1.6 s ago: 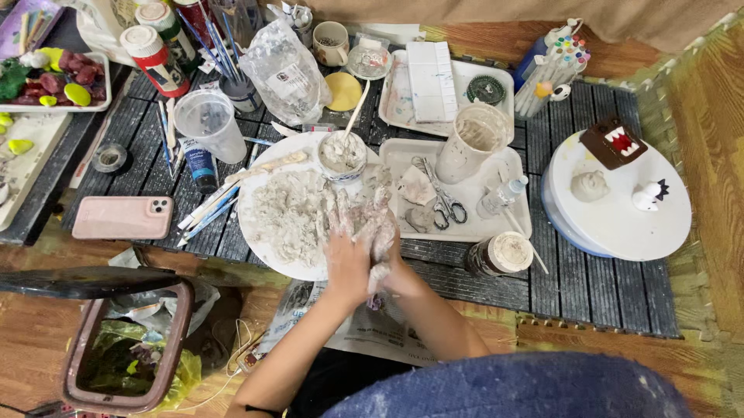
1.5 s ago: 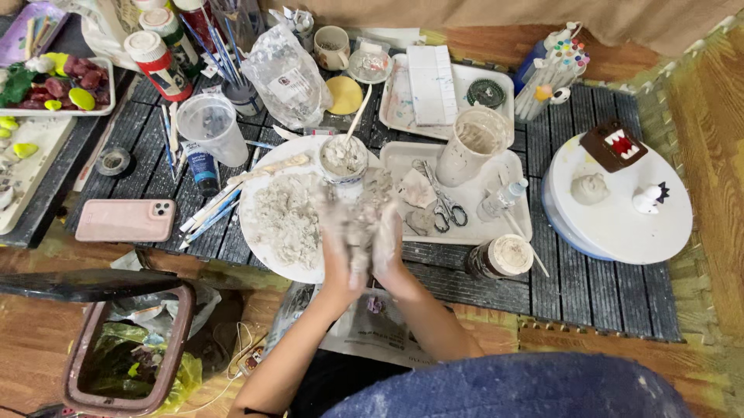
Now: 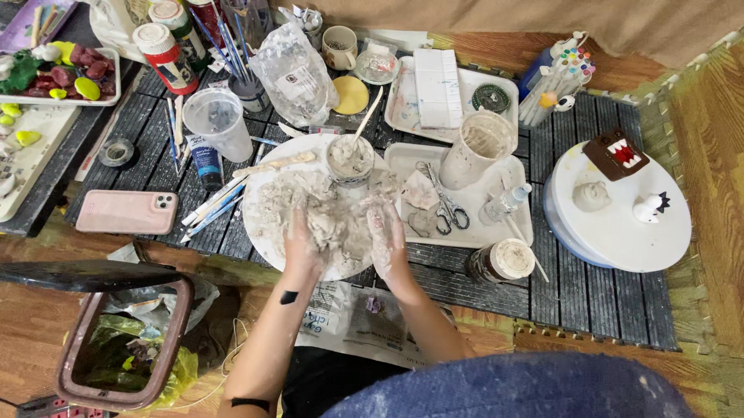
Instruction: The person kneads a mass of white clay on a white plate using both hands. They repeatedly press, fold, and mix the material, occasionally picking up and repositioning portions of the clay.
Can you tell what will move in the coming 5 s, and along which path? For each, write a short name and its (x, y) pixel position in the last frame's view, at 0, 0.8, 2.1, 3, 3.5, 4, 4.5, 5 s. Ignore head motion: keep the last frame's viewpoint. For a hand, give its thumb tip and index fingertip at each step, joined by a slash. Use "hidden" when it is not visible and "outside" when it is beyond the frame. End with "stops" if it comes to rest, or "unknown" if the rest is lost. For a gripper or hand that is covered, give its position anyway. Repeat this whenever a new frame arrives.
lump of white clay: (332, 225) (398, 187) (424, 194) (399, 219) (395, 215) (362, 196) (332, 204) (434, 185)
left hand: (298, 201)/(330, 208) (344, 215)/(335, 190) (349, 307)/(358, 295) (343, 285)/(342, 260) (373, 243)/(367, 210) (356, 209)/(327, 186) (315, 190)/(311, 186) (345, 238)/(326, 188)
right hand: (372, 214)/(364, 198) (418, 164)/(410, 165) (442, 194)/(436, 184) (417, 207)/(407, 211) (422, 210)/(403, 215) (378, 254)/(376, 191) (377, 202)/(371, 192) (461, 172)/(459, 161)

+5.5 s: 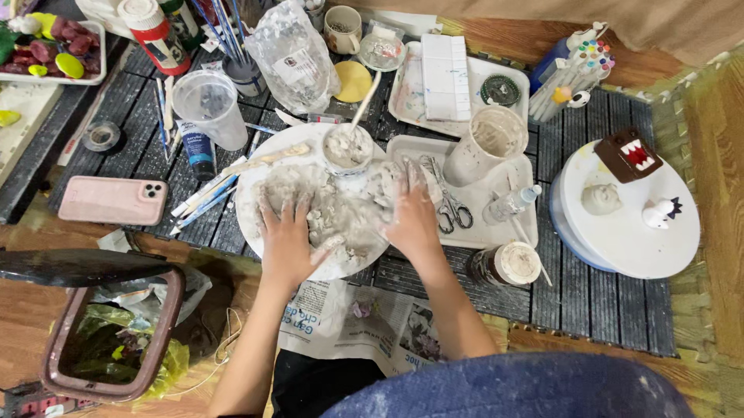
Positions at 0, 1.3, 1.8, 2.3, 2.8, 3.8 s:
lump of white clay: (395, 186) (406, 212) (382, 215) (366, 223) (336, 209) (338, 223)
left hand: (337, 245)/(304, 193) (328, 241)/(293, 202) (408, 227)/(386, 200) (367, 210)/(363, 212) (361, 234)/(320, 181) (343, 232)/(315, 201)
right hand: (369, 206)/(407, 170) (375, 221)/(408, 189) (406, 216)/(381, 202) (411, 204)/(382, 203) (358, 225)/(357, 198) (356, 225)/(353, 204)

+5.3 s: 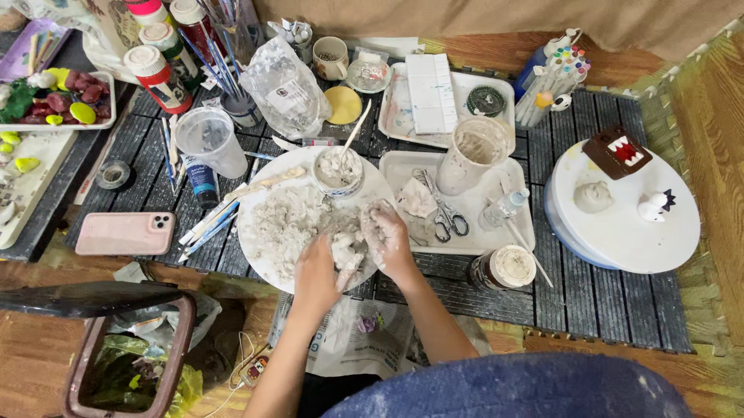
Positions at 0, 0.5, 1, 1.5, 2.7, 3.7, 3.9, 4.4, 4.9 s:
left hand: (356, 264)/(329, 232) (354, 257)/(329, 224) (370, 261)/(336, 223) (347, 256)/(337, 228) (332, 261)/(310, 237) (336, 265)/(311, 234) (333, 262)/(307, 232) (342, 246)/(324, 217) (334, 253)/(341, 231)
right hand: (364, 224)/(365, 218) (377, 241)/(376, 207) (357, 242)/(358, 216) (363, 220)/(358, 212) (343, 237)/(339, 222) (373, 242)/(357, 210) (374, 240)/(356, 211) (366, 240)/(360, 218) (366, 246)/(355, 223)

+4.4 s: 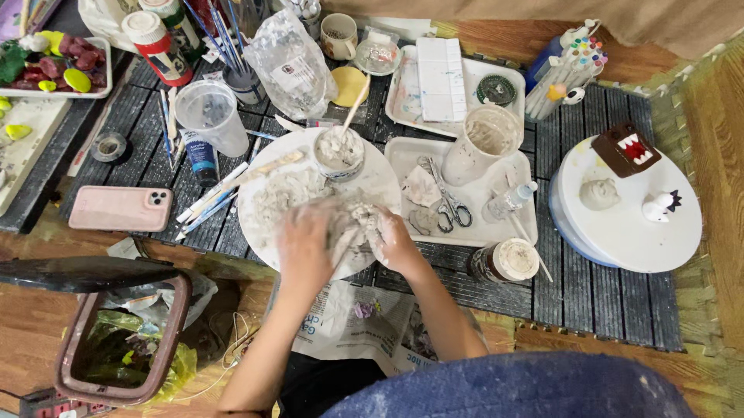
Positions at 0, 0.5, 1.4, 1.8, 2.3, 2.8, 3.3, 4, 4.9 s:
lump of white clay: (352, 226) (351, 227) (349, 233) (338, 233) (345, 232) (341, 228) (343, 225) (348, 220) (340, 229)
left hand: (347, 236)/(331, 206) (339, 243)/(347, 221) (336, 244)/(343, 221) (322, 249)/(311, 215) (318, 241)/(311, 225) (324, 253)/(310, 227) (338, 240)/(320, 218) (340, 240)/(327, 226) (323, 237)/(313, 213)
right hand: (371, 230)/(365, 208) (371, 236)/(360, 213) (367, 233)/(357, 217) (367, 231)/(357, 217) (370, 222)/(358, 210) (352, 237)/(354, 204) (363, 235)/(360, 201) (341, 221)/(344, 201) (351, 233)/(346, 204)

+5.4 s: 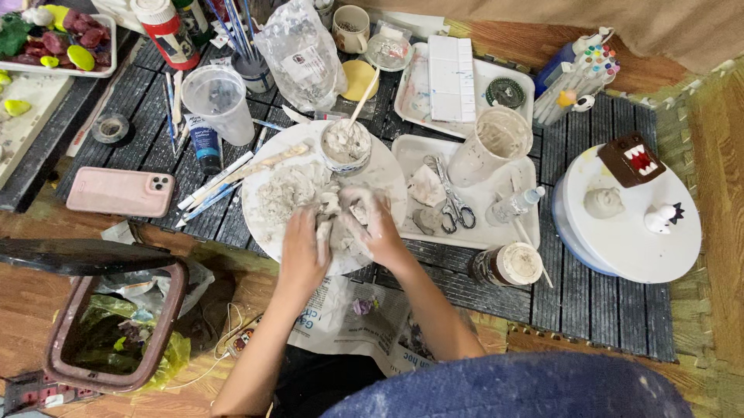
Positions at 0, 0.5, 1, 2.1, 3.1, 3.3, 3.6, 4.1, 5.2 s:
left hand: (328, 227)/(318, 206) (300, 225)/(289, 202) (309, 235)/(292, 206) (310, 236)/(290, 204) (306, 236)/(290, 209) (306, 235)/(291, 208) (309, 235)/(292, 206) (304, 234)/(285, 207) (339, 231)/(330, 201)
right hand: (349, 221)/(353, 198) (331, 245)/(318, 214) (332, 229)/(327, 214) (346, 238)/(341, 198) (367, 208)/(369, 178) (355, 203)/(372, 166) (349, 199)/(359, 178) (369, 202)/(372, 197) (361, 217)/(361, 195)

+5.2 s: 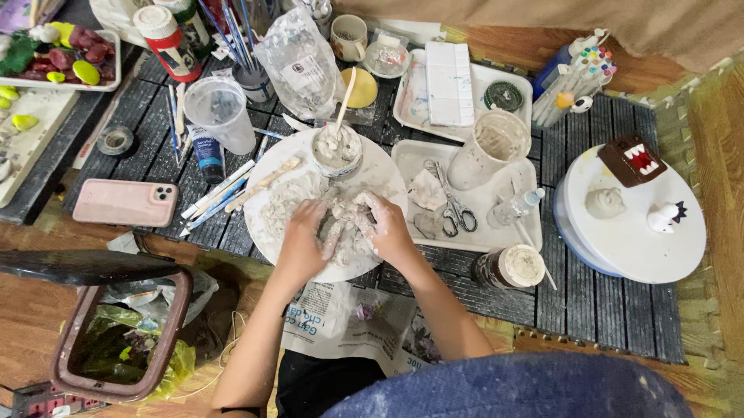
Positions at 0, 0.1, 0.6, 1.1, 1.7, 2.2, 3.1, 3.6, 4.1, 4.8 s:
lump of white clay: (345, 223) (346, 224) (339, 227) (330, 230) (320, 235) (323, 226) (331, 224) (325, 230) (330, 230) (338, 227)
left hand: (337, 232)/(327, 202) (336, 232)/(326, 205) (332, 238)/(323, 206) (316, 227)/(312, 206) (302, 241)/(298, 209) (316, 232)/(308, 207) (321, 233)/(303, 195) (318, 246)/(307, 211) (315, 238)/(310, 216) (322, 226)/(317, 207)
right hand: (358, 217)/(358, 196) (358, 220)/(359, 193) (361, 235)/(347, 204) (337, 234)/(332, 205) (341, 241)/(335, 205) (335, 228)/(332, 201) (354, 220)/(344, 198) (340, 228)/(331, 200) (350, 230)/(333, 206) (348, 245)/(356, 201)

